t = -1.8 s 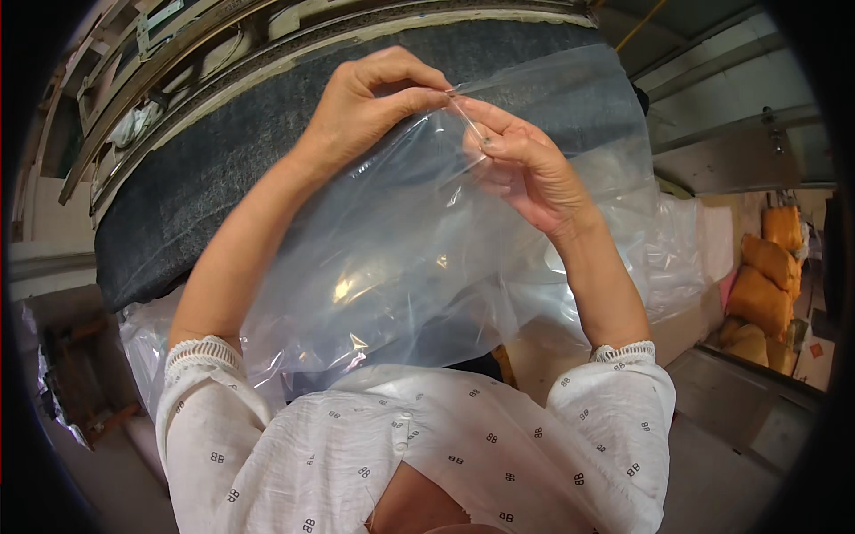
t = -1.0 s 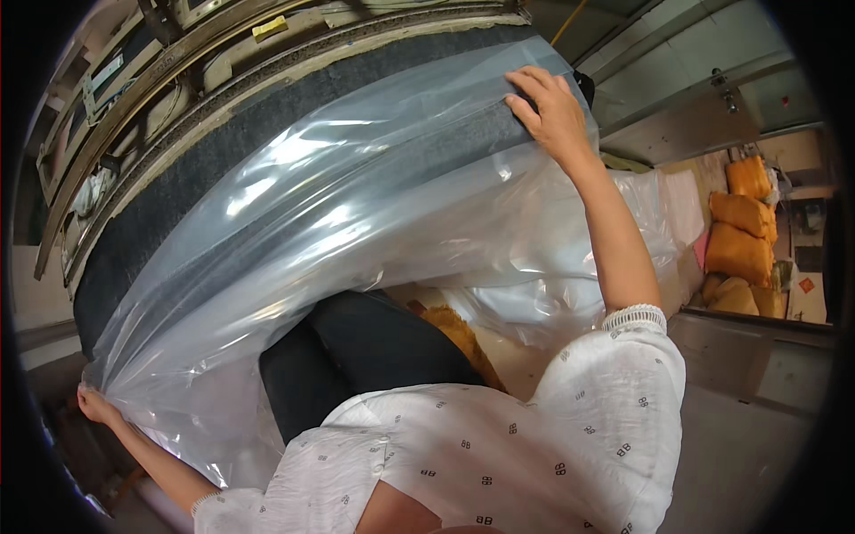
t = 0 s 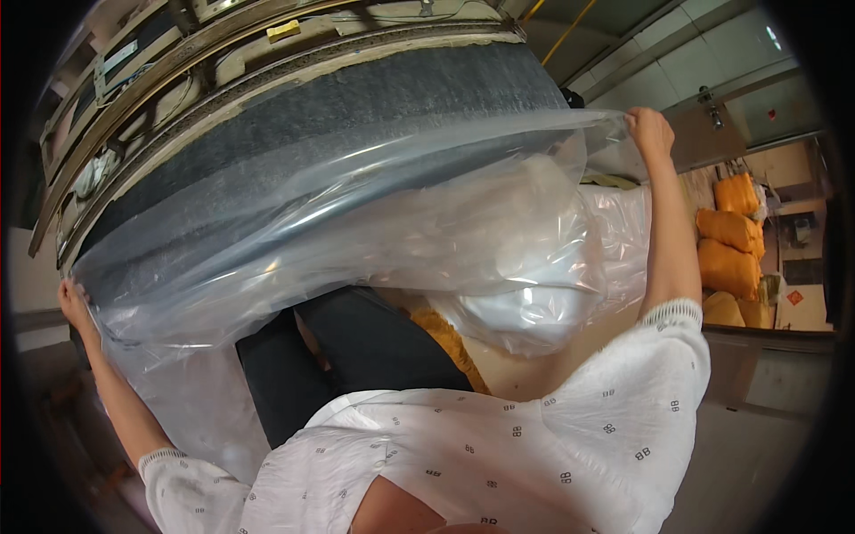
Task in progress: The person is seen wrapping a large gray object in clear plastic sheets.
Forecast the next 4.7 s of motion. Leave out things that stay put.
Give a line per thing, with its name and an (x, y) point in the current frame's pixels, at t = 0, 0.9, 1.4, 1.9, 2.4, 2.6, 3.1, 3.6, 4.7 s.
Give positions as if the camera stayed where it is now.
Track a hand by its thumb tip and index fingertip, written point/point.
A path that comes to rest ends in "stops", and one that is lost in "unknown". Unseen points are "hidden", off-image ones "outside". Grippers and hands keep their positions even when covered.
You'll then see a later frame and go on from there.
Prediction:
clear plastic sheet: (354, 227) (256, 234) (177, 290) (163, 285) (238, 319) (283, 254) (333, 273) (296, 212) (307, 273)
left hand: (62, 284)/(63, 282) (64, 293)/(65, 291) (57, 270)/(59, 270) (59, 270)/(61, 265) (64, 264)/(65, 264) (60, 279)/(61, 278) (72, 248)/(71, 249) (61, 335)/(58, 336) (66, 434)/(68, 434)
right hand: (631, 112)/(632, 107) (529, 45)/(547, 57) (89, 308)/(90, 297) (169, 378)/(179, 363) (767, 382)/(43, 356) (393, 371)/(370, 291) (718, 112)/(731, 100) (491, 220)/(482, 205) (489, 99)/(496, 74)

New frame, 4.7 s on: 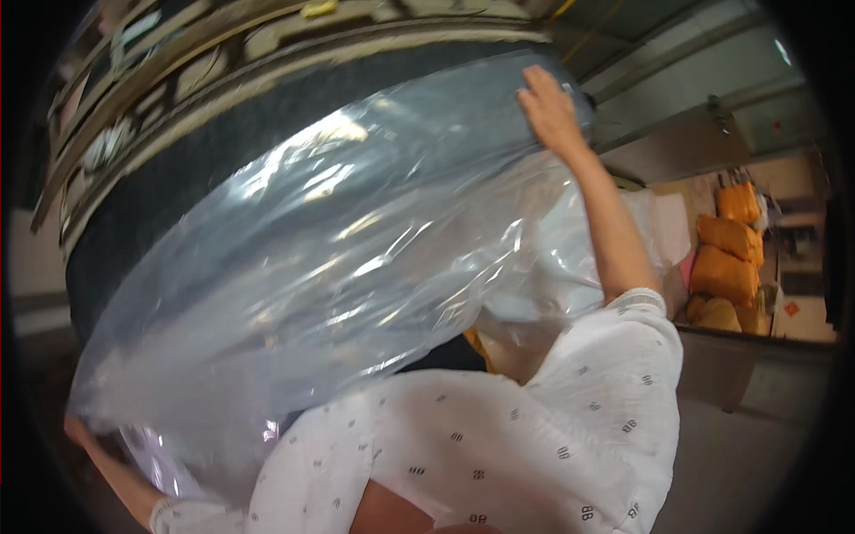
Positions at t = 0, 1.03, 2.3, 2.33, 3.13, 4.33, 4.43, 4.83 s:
clear plastic sheet: (334, 254) (279, 310) (272, 219) (266, 220) (226, 236) (255, 284) (256, 288) (139, 389)
left hand: (66, 409)/(68, 409) (88, 476)/(84, 468) (77, 215)/(75, 223) (73, 221)/(71, 230) (49, 259)/(62, 257) (93, 405)/(95, 405) (92, 411)/(94, 409) (121, 383)/(113, 406)
right hand: (524, 95)/(531, 72) (363, 103)/(365, 97) (550, 25)/(562, 29) (549, 25)/(561, 29) (551, 31)/(559, 30) (571, 69)/(582, 59) (571, 68)/(583, 58) (298, 161)/(277, 152)

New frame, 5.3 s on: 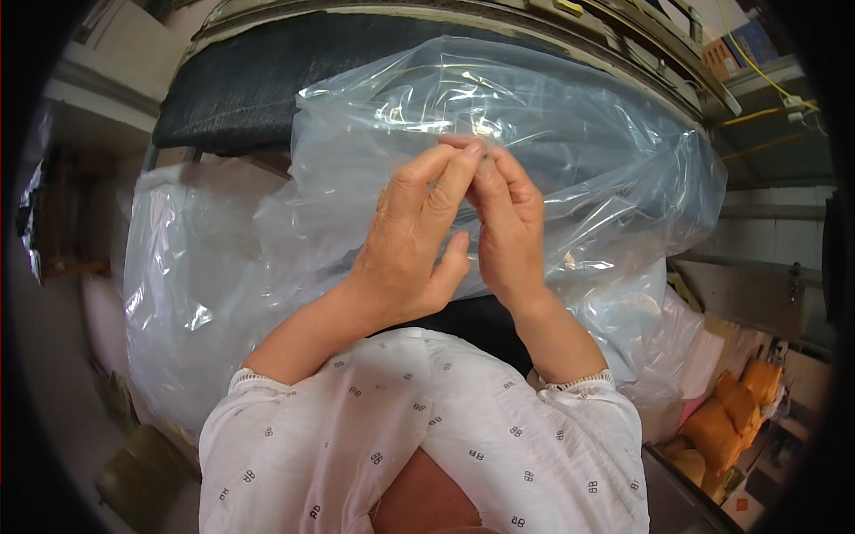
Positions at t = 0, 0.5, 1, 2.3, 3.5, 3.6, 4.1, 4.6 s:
clear plastic sheet: (514, 180) (479, 172) (489, 160) (489, 156) (495, 183) (488, 181) (449, 201) (451, 166)
left hand: (454, 224)/(472, 161) (428, 28)/(419, 35) (466, 7)/(454, 11) (278, 6)/(289, 0) (289, 111)/(282, 115) (285, 115)/(279, 121) (212, 191)/(210, 194) (177, 112)/(190, 110)
right hand: (479, 160)/(450, 152) (556, 32)/(545, 30) (553, 32)/(554, 38) (649, 128)/(656, 127) (641, 143)/(654, 123) (644, 134)/(655, 116) (623, 113)/(633, 117) (702, 78)/(693, 74)

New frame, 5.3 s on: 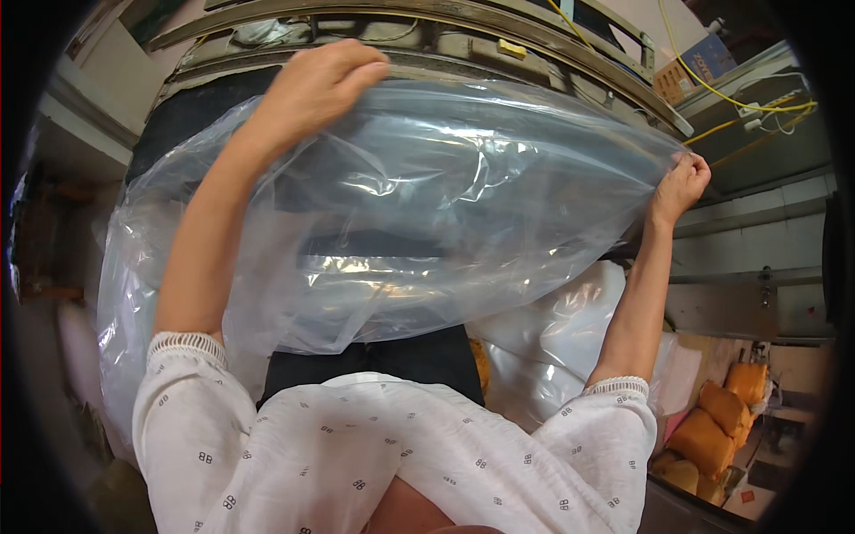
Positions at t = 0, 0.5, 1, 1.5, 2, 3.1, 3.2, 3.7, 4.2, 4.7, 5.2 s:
clear plastic sheet: (407, 214) (423, 200) (403, 192) (401, 200) (401, 191) (276, 206) (300, 177) (416, 179) (367, 183) (480, 204) (464, 187)
left hand: (376, 72)/(375, 62) (378, 42)/(378, 44) (337, 50)/(329, 49) (324, 45)/(310, 59) (314, 54)/(307, 61) (49, 237)/(47, 217) (44, 232)/(33, 206) (476, 266)/(551, 212) outside (127, 153)/(123, 154) (125, 107)/(121, 100)
right hand: (688, 153)/(688, 155) (667, 137)/(668, 139) (579, 105)/(579, 108) (592, 108)/(602, 116) (574, 116)/(581, 128) (488, 213)/(477, 200) (495, 221)/(476, 208) (532, 251)/(533, 234) (583, 348)/(585, 340) (710, 183)/(717, 196) (633, 191)/(652, 185)

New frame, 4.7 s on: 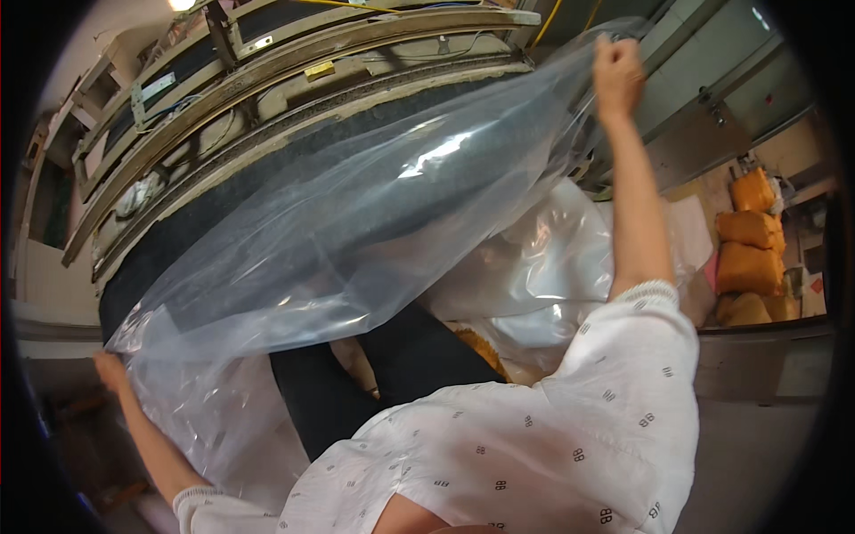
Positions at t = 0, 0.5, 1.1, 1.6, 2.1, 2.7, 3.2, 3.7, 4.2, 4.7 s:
clear plastic sheet: (361, 234) (348, 222) (445, 179) (432, 187) stops
clear plastic sheet: hidden hidden (554, 264) (540, 266) (529, 261) (580, 289) (594, 319) (381, 337) (257, 397) (253, 381)
left hand: (102, 356)/(100, 357) (76, 322)/(70, 318) (182, 237)/(171, 217) (176, 227)/(166, 209) (177, 227)/(167, 209) (179, 207)/(171, 187) (447, 301)/(444, 300) (154, 243)/(138, 224) (187, 456)/(188, 447) (139, 271)/(137, 263)
right hand: (585, 49)/(601, 56) (521, 107)/(537, 88) (531, 213)/(535, 222) (553, 262)/(551, 265) (528, 260)/(539, 264) (657, 290)/(652, 289) (585, 261)/(604, 247) (377, 488)/(349, 474) (193, 269)/(187, 282) (216, 254)/(207, 263)

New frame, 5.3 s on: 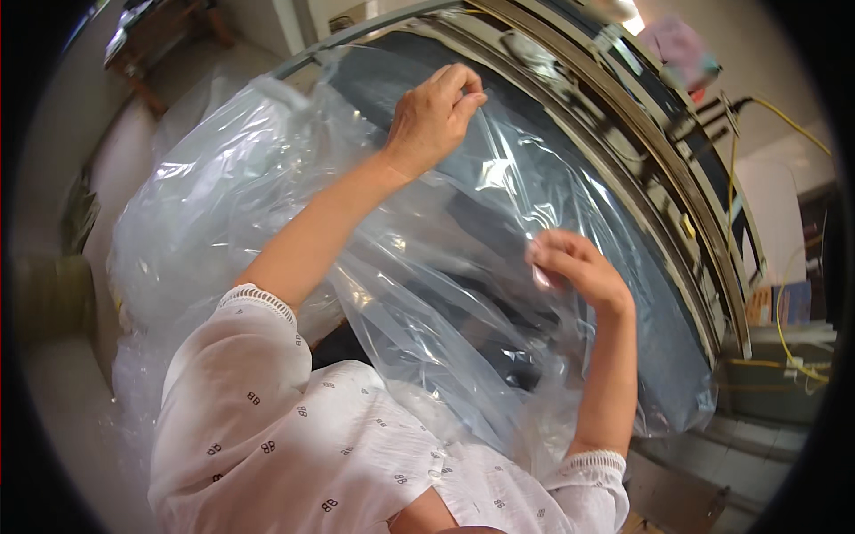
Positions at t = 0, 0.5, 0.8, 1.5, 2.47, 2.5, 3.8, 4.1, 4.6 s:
clear plastic sheet: (441, 280) (414, 243) (411, 237) (386, 223) (349, 234) (352, 234) (476, 341) (552, 349) (538, 329)
left hand: (477, 96)/(469, 93) (335, 59)/(329, 59) (339, 48)/(335, 52) (354, 37)/(346, 31) (327, 57)/(312, 54) (329, 53)/(316, 49) (365, 36)/(363, 33) (356, 35)/(353, 33) (343, 32)/(340, 28)
right hand: (544, 249)/(539, 251) (591, 261)/(584, 267) (595, 255)/(586, 259) (395, 64)/(405, 50) (367, 79)/(346, 64) (371, 81)/(349, 64) (614, 429)/(618, 430) (710, 436)/(708, 432) (672, 381)/(677, 379)

